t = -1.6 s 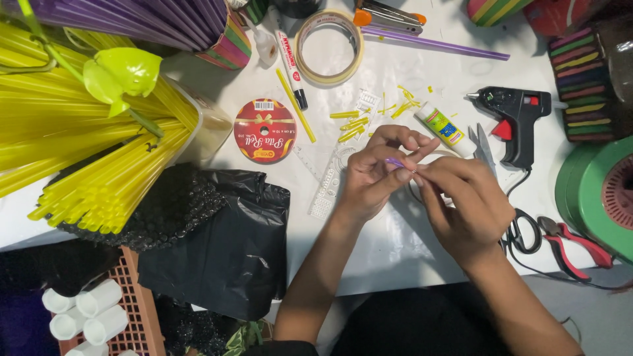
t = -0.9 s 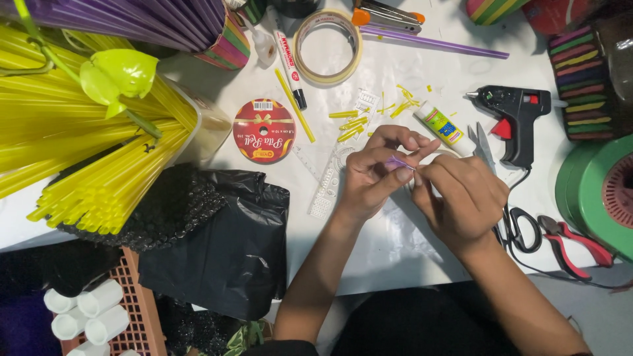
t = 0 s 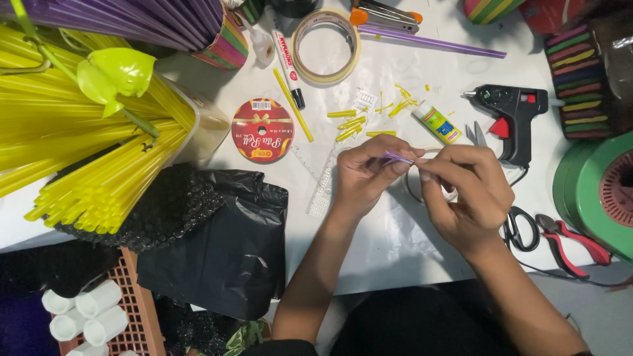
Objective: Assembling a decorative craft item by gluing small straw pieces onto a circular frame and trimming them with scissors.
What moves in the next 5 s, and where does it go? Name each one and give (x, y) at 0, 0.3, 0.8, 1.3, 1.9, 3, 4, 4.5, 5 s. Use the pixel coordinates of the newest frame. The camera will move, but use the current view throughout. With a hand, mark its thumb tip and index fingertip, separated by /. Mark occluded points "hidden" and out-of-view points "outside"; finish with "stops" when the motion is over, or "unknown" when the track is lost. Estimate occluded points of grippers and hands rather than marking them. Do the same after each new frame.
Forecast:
small fringed purple straw piece: (398, 157) (395, 156) (386, 154) (382, 159) (381, 159) (380, 174) (400, 166) (397, 157) (395, 150)
left hand: (409, 165)/(408, 156) (406, 163)/(404, 156) (400, 162)/(405, 160) (399, 167)/(401, 165) (396, 164)/(399, 162) (397, 185)/(401, 177) (408, 174)/(409, 164) (406, 163)/(408, 157) (402, 157)/(410, 155)
right hand: (425, 157)/(423, 163) (426, 158)/(421, 165) (417, 158)/(409, 168) (410, 165)/(408, 168) (407, 166)/(404, 169) (403, 178)/(406, 178) (411, 173)/(413, 176) (411, 167)/(412, 169) (413, 163)/(413, 163)

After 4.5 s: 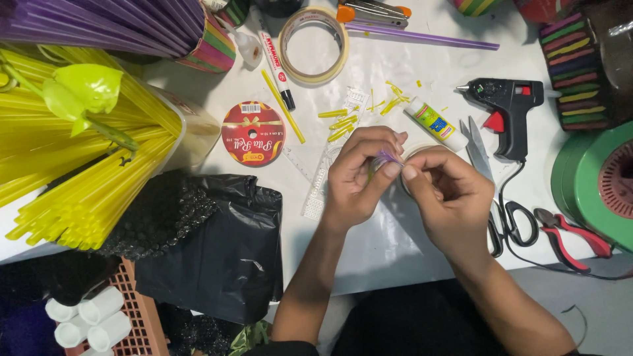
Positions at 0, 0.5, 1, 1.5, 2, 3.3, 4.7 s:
right hand: (403, 168)/(405, 170) (405, 164)/(405, 164) (403, 158)/(403, 158) (412, 157)/(412, 159) (408, 163)/(410, 161) (403, 159)/(404, 159) (404, 156)/(402, 158)

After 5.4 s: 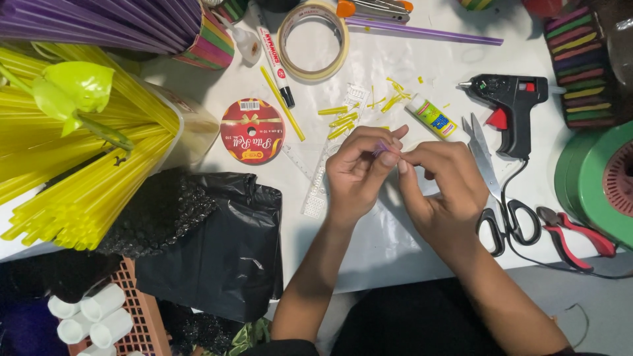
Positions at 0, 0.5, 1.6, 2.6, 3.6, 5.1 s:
small fringed purple straw piece: (383, 147) (376, 144) (385, 144) (384, 138) (364, 131) (373, 131)
left hand: (395, 153)/(396, 151) (386, 150)/(390, 151) (391, 151)/(392, 151) (392, 148)/(388, 145) (369, 139)/(374, 144) (374, 146)/(384, 148)
right hand: (403, 152)/(402, 155) (393, 154)/(394, 154) (402, 152)/(402, 152) (402, 149)/(400, 149) (413, 198)/(413, 164) (396, 199)/(398, 201)

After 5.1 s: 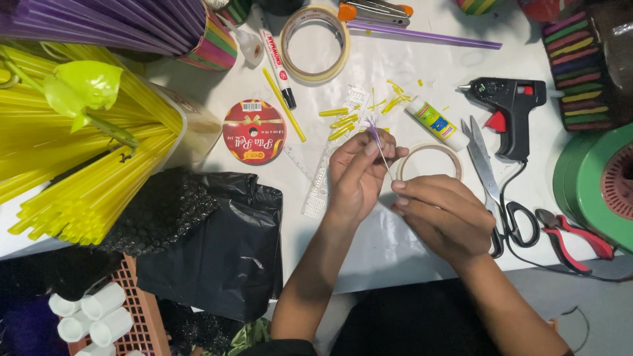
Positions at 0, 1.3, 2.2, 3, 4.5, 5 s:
small fringed purple straw piece: (374, 133) (380, 146) (388, 142) (380, 143) (391, 156) (391, 156)
thin white wire: (387, 166) (392, 190) (389, 185) stops
black hot glue gun: (510, 101) (510, 101) (510, 101) (531, 95) (479, 199) (475, 197)
left hand: (375, 147)/(384, 150) (383, 163)/(392, 165) (390, 154)/(396, 159) (384, 155)/(391, 154) (393, 165)/(399, 160) (395, 166)/(399, 162)
right hand: (396, 199)/(398, 201) (425, 196)/(414, 183) (482, 145)/(493, 139) (537, 121)/(562, 112) (456, 221)/(451, 213) (457, 223)/(451, 204)

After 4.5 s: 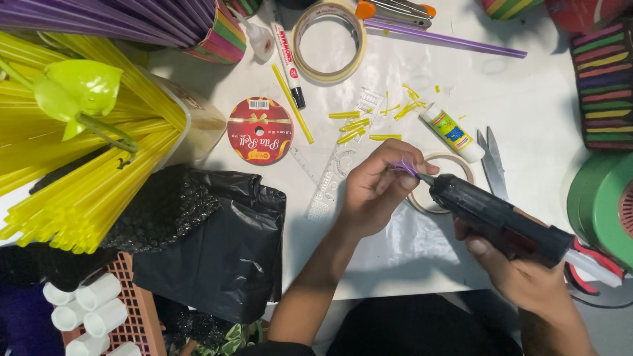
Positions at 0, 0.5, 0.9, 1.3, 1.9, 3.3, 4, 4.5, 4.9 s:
small fringed purple straw piece: (407, 167) (406, 166) (406, 169) (406, 173) (407, 173) (447, 142) (432, 195) (430, 201) (432, 203)
black hot glue gun: (500, 220) (493, 216) (492, 216) (496, 219) (496, 219) (532, 193) (520, 230) (520, 234) (524, 238)
left hand: (409, 177)/(415, 171) (410, 178)/(415, 173) (409, 179)/(412, 173) (412, 180)/(415, 177) (413, 179)/(414, 177) (378, 157)/(378, 166) (428, 208)/(428, 187) (423, 206)/(427, 199) (427, 206)/(426, 197)
right hand: (468, 235)/(462, 226) (468, 237)/(463, 217) (467, 233)/(460, 224) (470, 234)/(467, 225) (469, 233)/(464, 225) (501, 208)/(489, 202) (493, 239)/(492, 238) (495, 244)/(498, 246) (498, 246)/(497, 248)

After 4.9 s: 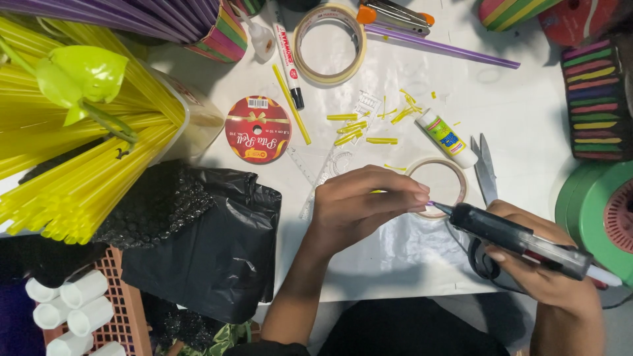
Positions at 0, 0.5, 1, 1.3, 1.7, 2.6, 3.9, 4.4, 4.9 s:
black hot glue gun: (517, 240) (520, 239) (525, 240) (551, 234) (542, 234) (538, 225) (530, 218) stops
left hand: (424, 207)/(424, 198) (417, 206)/(422, 198) (414, 200)/(420, 197) (413, 194)/(418, 194) (420, 199)/(426, 197) stops
right hand: (491, 248)/(490, 251) (495, 249)/(492, 249) (493, 247)/(496, 250) (522, 254)/(508, 218) (518, 255)/(503, 229) (519, 251)/(514, 208) (512, 242)/(496, 235) stops

